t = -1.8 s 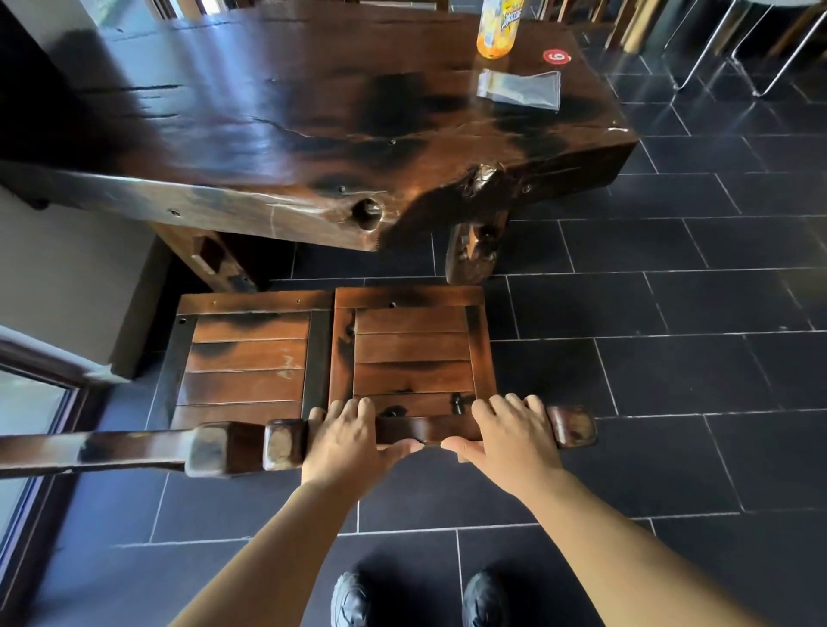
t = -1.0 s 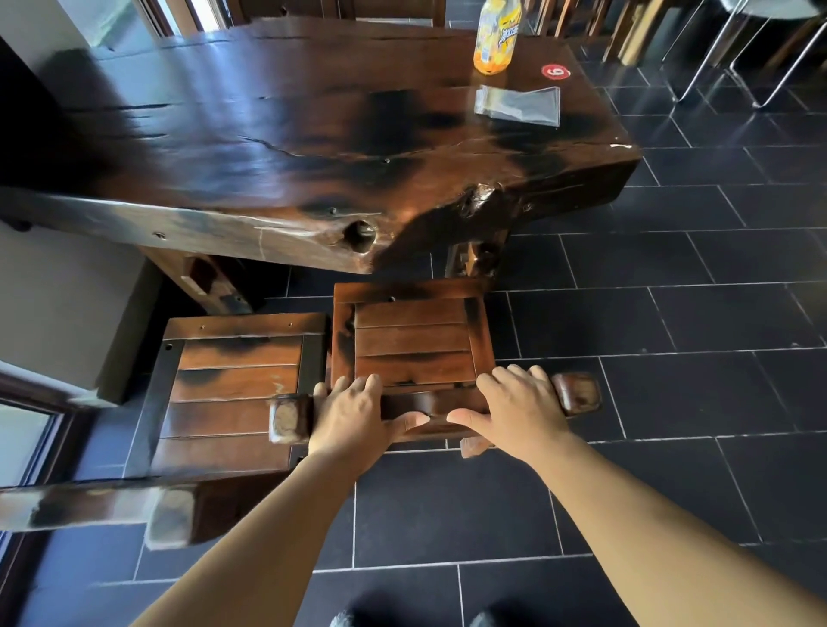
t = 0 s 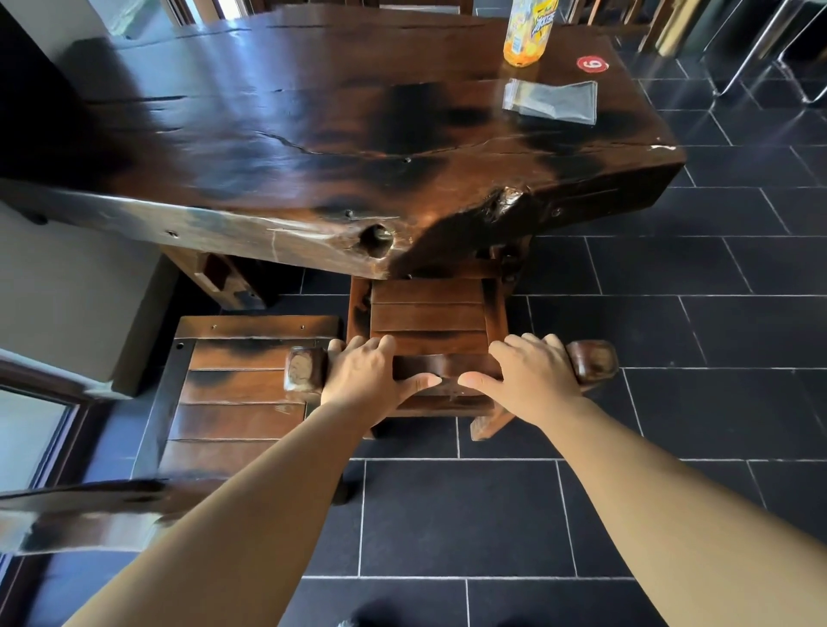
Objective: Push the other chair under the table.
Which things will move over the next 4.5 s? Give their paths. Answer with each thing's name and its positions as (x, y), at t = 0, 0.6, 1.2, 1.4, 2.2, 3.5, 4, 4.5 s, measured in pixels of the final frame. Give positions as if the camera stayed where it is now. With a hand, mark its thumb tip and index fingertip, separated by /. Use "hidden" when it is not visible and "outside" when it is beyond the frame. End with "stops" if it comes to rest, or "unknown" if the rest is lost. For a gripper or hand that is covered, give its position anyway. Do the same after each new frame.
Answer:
wooden chair with dark seat edges: (213, 433) (213, 433) (213, 433) (213, 433) (213, 433) (213, 433) (203, 434) (197, 427)
left hand: (437, 372)/(393, 358) (431, 376)/(387, 354) (392, 543)/(377, 451) (390, 620)/(377, 506) outside outside (0, 560)/(19, 509) (20, 533)/(10, 513)
right hand: (463, 373)/(502, 369) (457, 368)/(488, 356) (523, 530)/(536, 472) (549, 611)/(562, 524) outside/(310, 563) (10, 572)/(99, 509) (43, 551)/(143, 526) (55, 527)/(151, 512)

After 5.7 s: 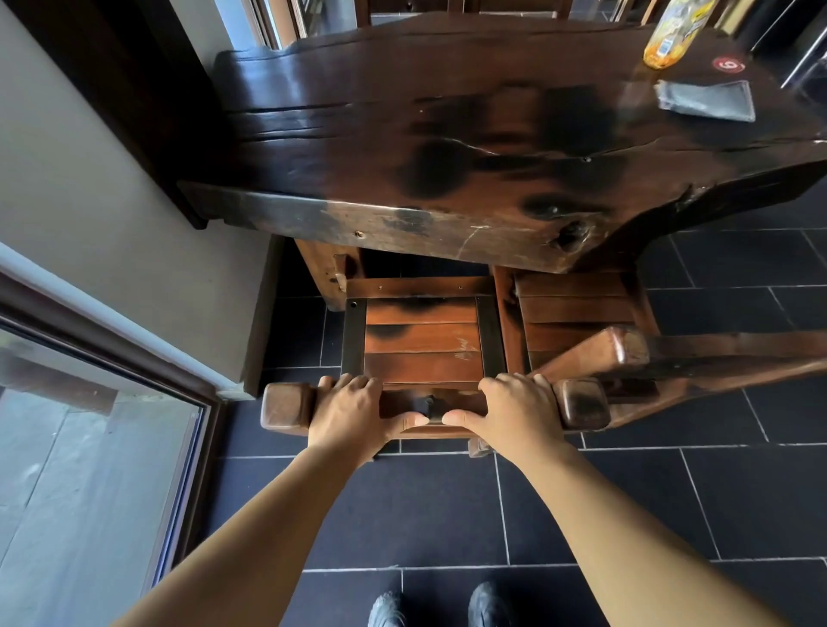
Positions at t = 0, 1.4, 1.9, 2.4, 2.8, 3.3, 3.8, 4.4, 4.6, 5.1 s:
wooden chair with dark seat edges: (424, 368) (420, 336) stops
left hand: (423, 414)/(378, 400) (423, 360)/(382, 348) (398, 381)/(382, 344) (402, 436)/(381, 369) (402, 446)/(378, 371) (402, 423)/(383, 352) (614, 415)/(602, 347) outside outside outside
right hand: (442, 412)/(483, 394) (441, 356)/(482, 349) (468, 385)/(475, 344) (506, 431)/(517, 372) (571, 440)/(578, 373) (605, 406)/(617, 328) (817, 468)/outside outside outside outside

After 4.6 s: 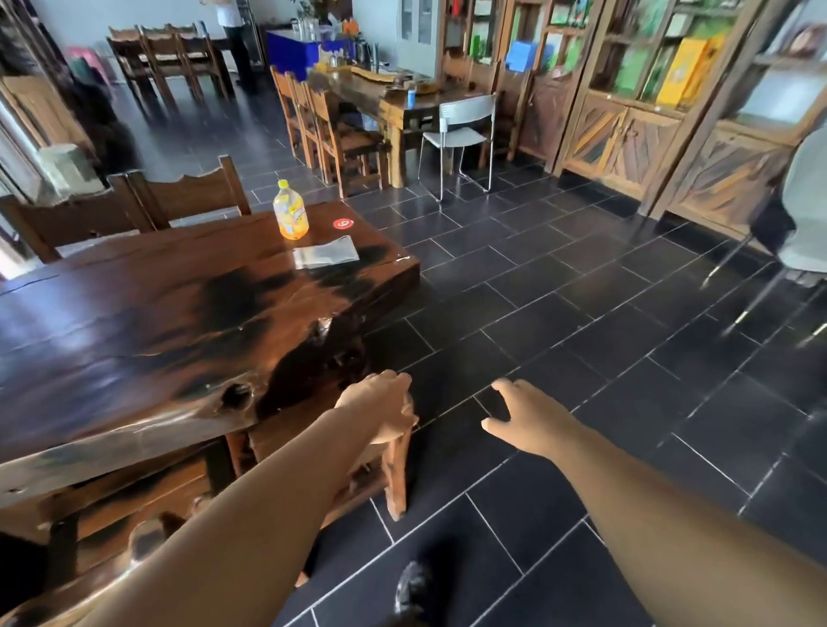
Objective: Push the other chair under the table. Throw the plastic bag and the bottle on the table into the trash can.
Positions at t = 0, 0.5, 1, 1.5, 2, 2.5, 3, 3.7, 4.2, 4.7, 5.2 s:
left hand: (413, 414)/(407, 386) (453, 290)/(443, 271) (449, 241)/(438, 229) (456, 195)/(443, 190) (424, 180)/(410, 179) (384, 168)/(369, 169) (359, 185)/(342, 192) (380, 207)/(371, 220) (346, 237)/(338, 252) (333, 252)/(324, 267) (334, 259)/(332, 257)
right hand: (484, 418)/(494, 384) (499, 288)/(506, 274) (481, 237)/(483, 226) (481, 185)/(479, 179) (441, 168)/(438, 165) (394, 153)/(387, 151) (357, 168)/(340, 171) (356, 191)/(338, 198) (340, 224)/(325, 230) (332, 238)/(319, 242) (328, 241)/(316, 244)

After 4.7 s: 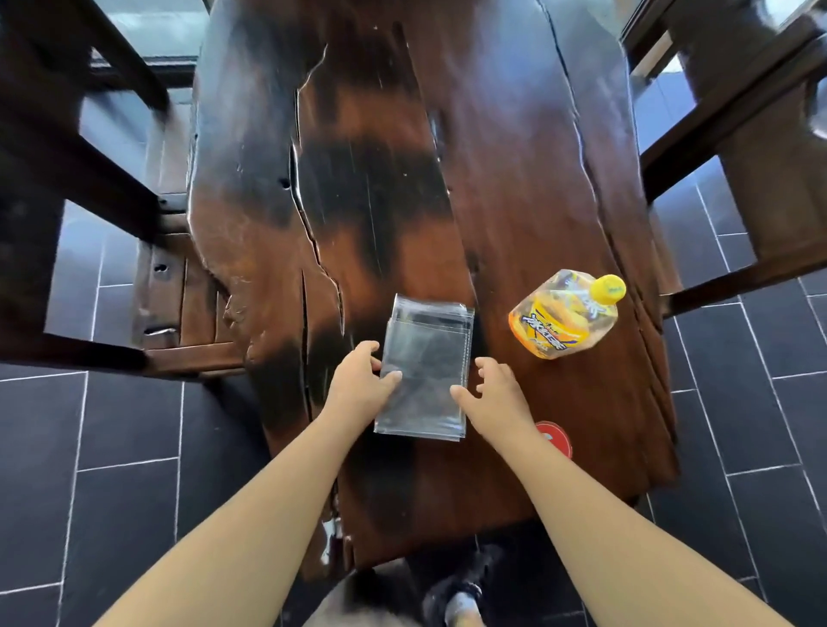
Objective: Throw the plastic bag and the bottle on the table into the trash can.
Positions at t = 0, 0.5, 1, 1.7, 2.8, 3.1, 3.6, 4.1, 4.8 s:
clear plastic bag: (425, 368) (428, 375) (435, 386) (524, 412) outside (824, 557) (650, 491) (604, 492) (606, 494)
left hand: (397, 373)/(375, 344) (396, 374)/(399, 372) (398, 390)/(399, 387) (485, 418)/(486, 412) outside (792, 555)/(805, 551) (624, 487)/(628, 483) (584, 485)/(586, 481) (649, 498)/(642, 485)
right hand: (454, 387)/(476, 362) (458, 380)/(475, 356) (466, 385)/(475, 379) (566, 435)/(562, 422) outside outside (676, 500)/(682, 506) (628, 497)/(631, 501) (680, 501)/(676, 487)

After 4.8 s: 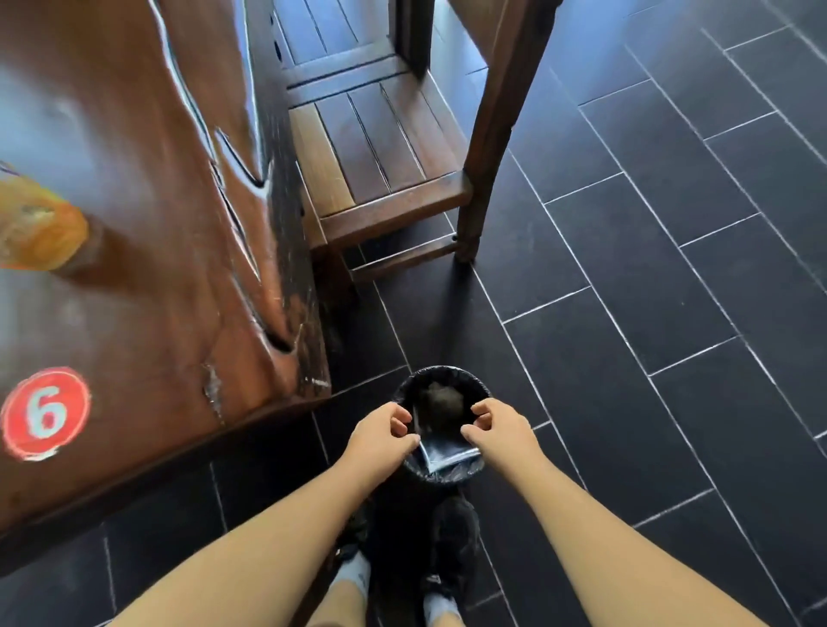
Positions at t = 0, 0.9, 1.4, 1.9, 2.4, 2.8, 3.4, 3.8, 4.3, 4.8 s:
plastic bottle with yellow cap and label: (32, 222) (32, 222) (32, 222) (32, 222) (32, 222) outside (110, 205) (296, 248) (462, 338) (459, 387)
left hand: (418, 435)/(412, 420) outside/(309, 510) (14, 565)/(20, 429) outside outside outside outside (238, 274)/(207, 187) (487, 378)/(428, 287) (467, 413)/(444, 364)
right hand: (465, 427)/(471, 409) (476, 622)/(498, 513) (219, 482)/(276, 372) outside outside outside outside/(38, 138) (211, 178)/(273, 177) (487, 324)/(495, 308) (469, 383)/(477, 375)

